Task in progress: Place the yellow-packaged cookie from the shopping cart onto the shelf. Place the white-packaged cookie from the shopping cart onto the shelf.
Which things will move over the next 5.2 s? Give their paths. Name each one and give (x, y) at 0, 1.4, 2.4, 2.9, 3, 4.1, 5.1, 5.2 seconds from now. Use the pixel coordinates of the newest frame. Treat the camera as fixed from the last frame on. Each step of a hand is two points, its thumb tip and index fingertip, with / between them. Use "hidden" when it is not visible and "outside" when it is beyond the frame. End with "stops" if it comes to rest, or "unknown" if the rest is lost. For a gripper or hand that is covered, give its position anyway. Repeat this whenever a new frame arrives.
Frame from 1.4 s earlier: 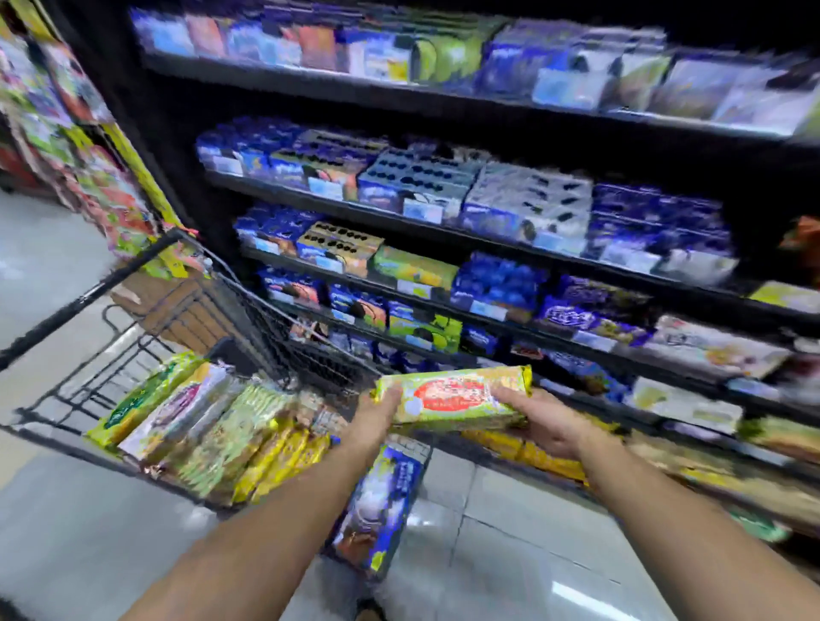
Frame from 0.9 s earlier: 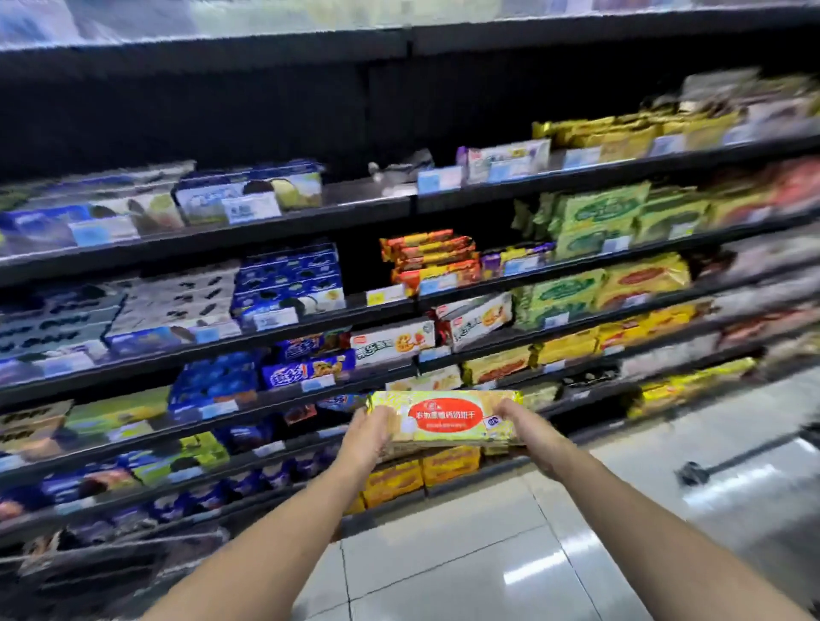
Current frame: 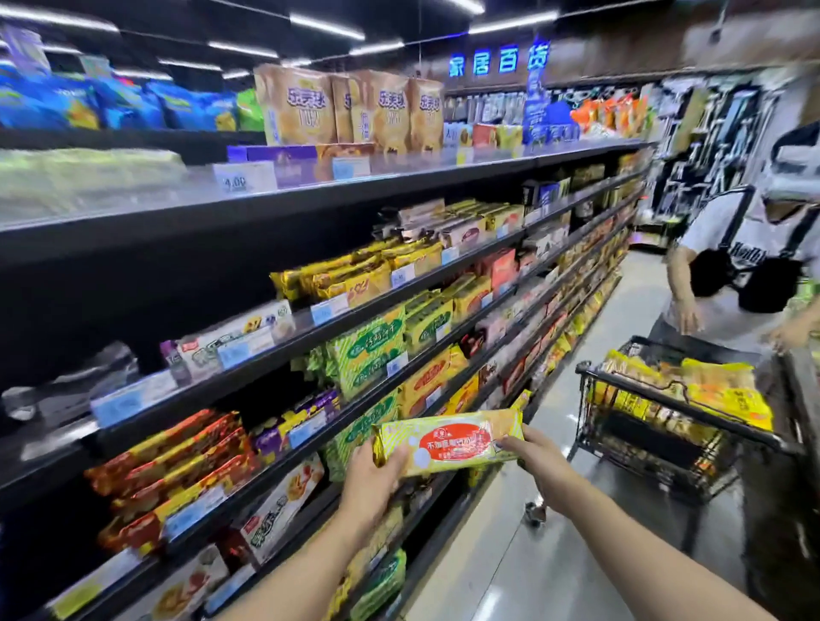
yellow cookie packs with red oval label: (451, 442) (551, 215) (536, 188) (531, 191) (531, 190) (533, 193) hidden hidden
left hand: (408, 444)/(399, 441) (522, 224)/(500, 218) (507, 202)/(498, 201) (498, 207)/(492, 215) (495, 208)/(493, 216) (482, 300)/(470, 302) outside unknown
right hand: (494, 443)/(492, 438) (560, 224)/(555, 218) (525, 200)/(524, 194) (525, 204)/(529, 205) (526, 206)/(530, 208) (494, 287)/(507, 290) outside outside

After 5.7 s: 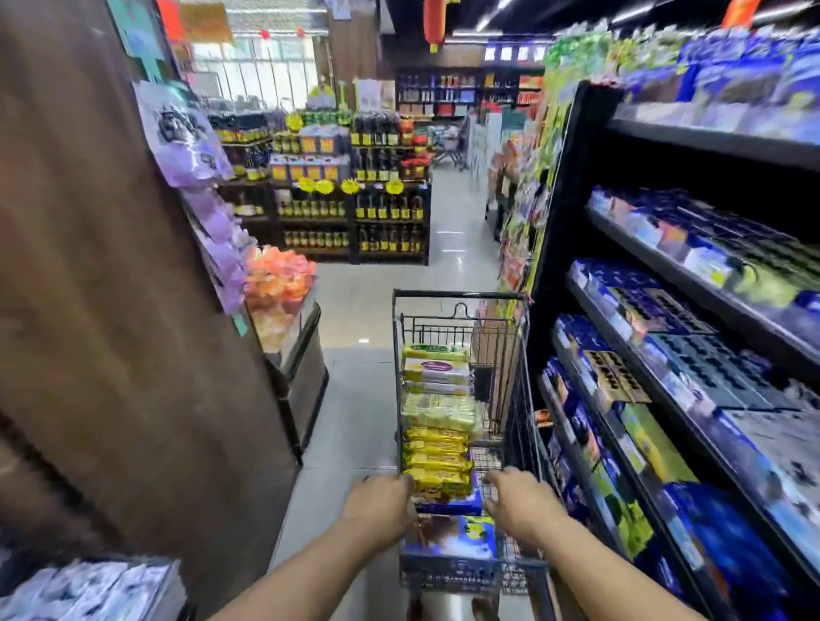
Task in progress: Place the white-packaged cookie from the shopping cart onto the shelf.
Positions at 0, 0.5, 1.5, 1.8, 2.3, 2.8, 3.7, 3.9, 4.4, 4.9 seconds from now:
white cookie packs with purple oval label: (437, 369) (437, 369) (437, 366) (435, 370) (434, 367) (478, 375) outside hidden hidden hidden
left hand: (407, 499)/(404, 493) (390, 385)/(396, 384) (411, 371)/(417, 362) (409, 382)/(416, 367) (408, 377)/(412, 370) (451, 359)/(453, 373) outside outside unknown
right hand: (484, 499)/(485, 476) (468, 409)/(474, 401) (455, 364)/(473, 372) (458, 362)/(474, 382) (451, 354)/(468, 377) (494, 372)/(512, 396) unknown

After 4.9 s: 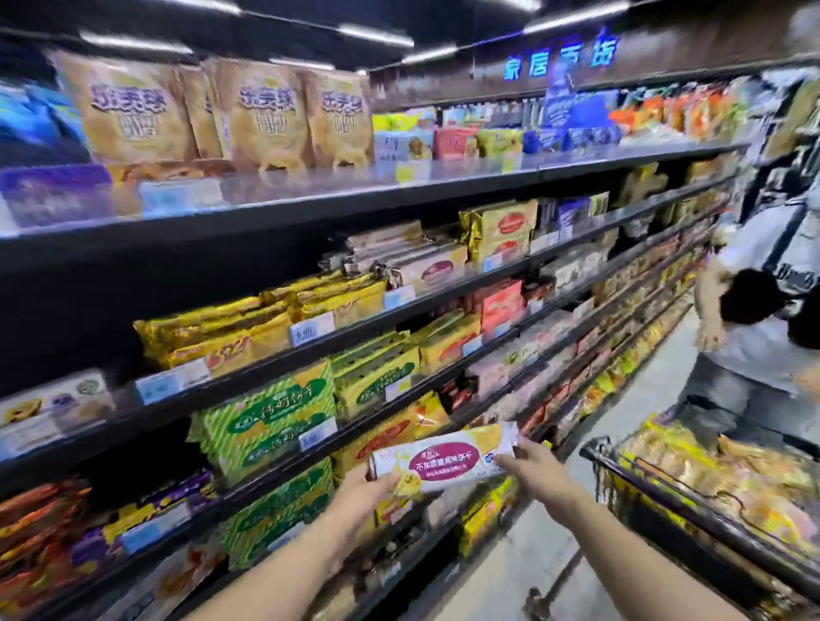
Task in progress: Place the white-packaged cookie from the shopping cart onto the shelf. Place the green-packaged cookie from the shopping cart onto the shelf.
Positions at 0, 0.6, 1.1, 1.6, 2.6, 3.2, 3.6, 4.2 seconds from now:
white cookie packs with purple oval label: (445, 462) (469, 275) (435, 233) (418, 240) (427, 238) stops
left hand: (398, 477)/(397, 471) (432, 284)/(418, 275) (411, 242)/(393, 235) (393, 252)/(366, 242) (402, 278)/(382, 265) (307, 543)/(280, 544) outside unknown
right hand: (498, 462)/(493, 460) (505, 277)/(501, 264) (462, 232)/(458, 216) (457, 244)/(454, 244) (455, 286)/(449, 276) (359, 472)/(336, 461) outside unknown

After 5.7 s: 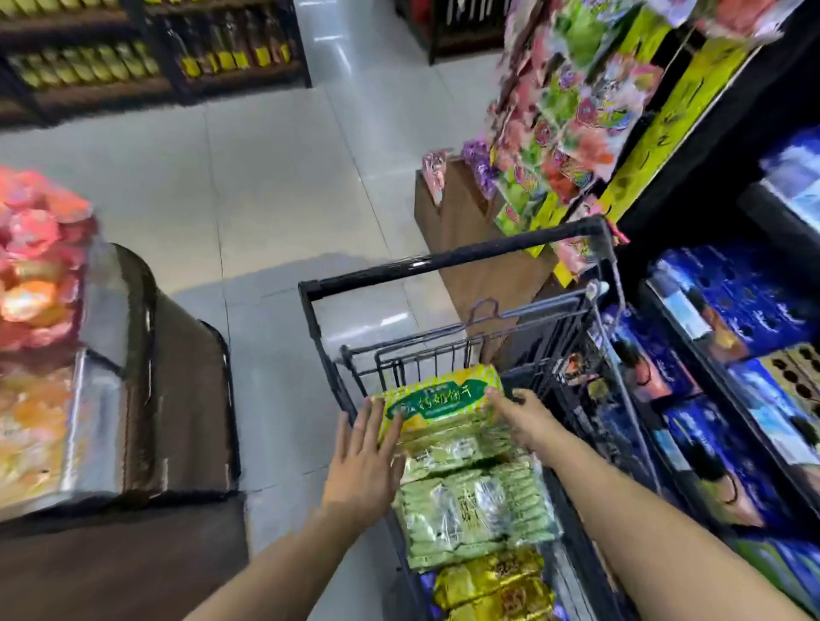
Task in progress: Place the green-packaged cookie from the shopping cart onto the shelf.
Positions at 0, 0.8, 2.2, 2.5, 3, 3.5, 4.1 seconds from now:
green and yellow striped cookie packs: (439, 403) (480, 443) hidden hidden hidden hidden hidden
left hand: (400, 458)/(394, 418) (425, 471)/(409, 428) unknown
right hand: (485, 389)/(507, 396) (519, 438)/(548, 430) unknown

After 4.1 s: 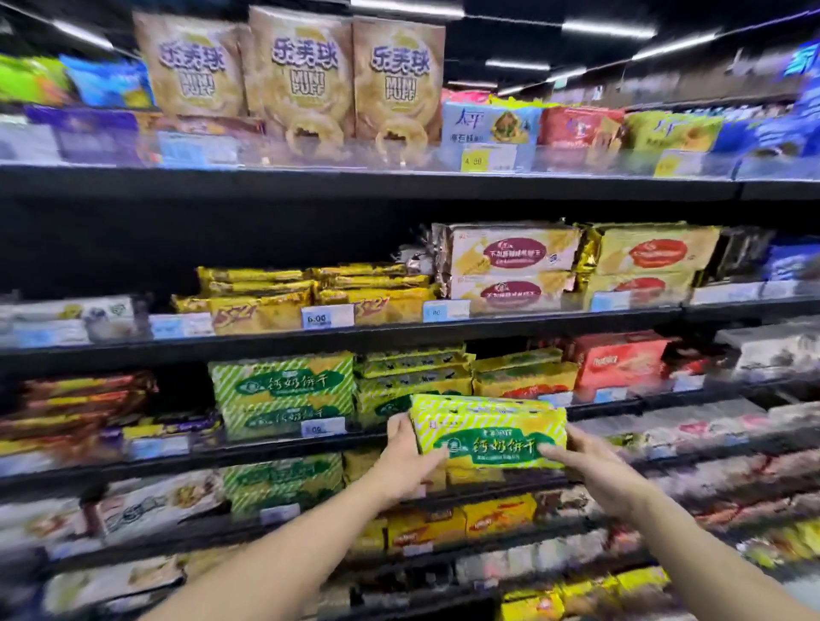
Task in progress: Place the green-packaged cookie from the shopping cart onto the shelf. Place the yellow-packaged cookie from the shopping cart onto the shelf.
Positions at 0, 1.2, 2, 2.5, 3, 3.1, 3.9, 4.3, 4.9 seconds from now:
green and yellow striped cookie packs: (489, 434) (445, 365) (421, 365) (411, 369) stops
left hand: (447, 450)/(423, 421) (409, 378)/(386, 367) (404, 408)/(393, 387) (400, 457)/(388, 440) (144, 563)/(142, 550) (43, 595)/(38, 587) outside outside unknown
right hand: (536, 450)/(532, 427) (481, 366)/(494, 368) (460, 368)/(483, 345) (460, 423)/(463, 406) (210, 511)/(217, 487) (115, 536)/(124, 514) outside outside outside

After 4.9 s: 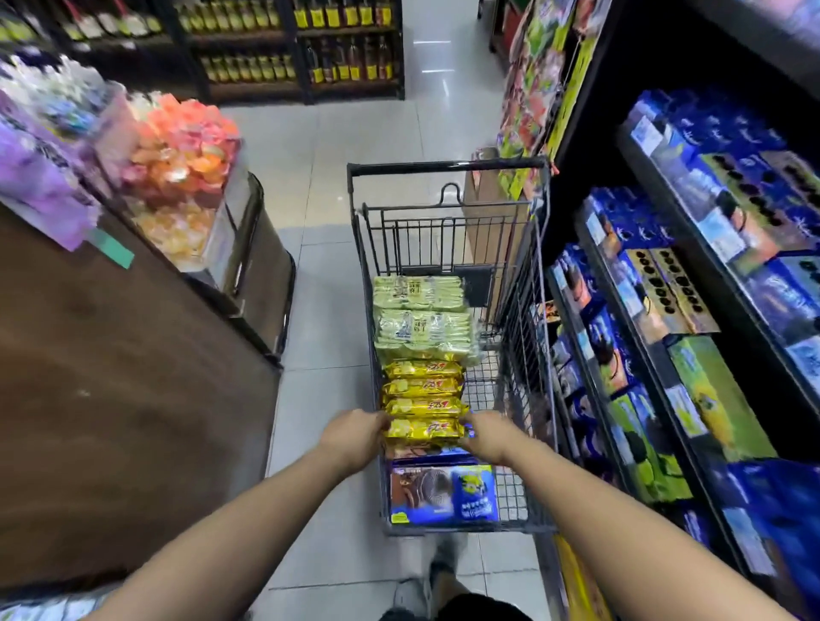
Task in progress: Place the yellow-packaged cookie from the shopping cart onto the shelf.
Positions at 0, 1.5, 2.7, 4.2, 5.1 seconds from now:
shiny yellow 3+2 cookie packs: (425, 419) (449, 436) outside hidden hidden
left hand: (380, 431)/(385, 426) (404, 400)/(415, 396) outside unknown
right hand: (459, 441)/(462, 420) (430, 449)/(476, 437) outside unknown

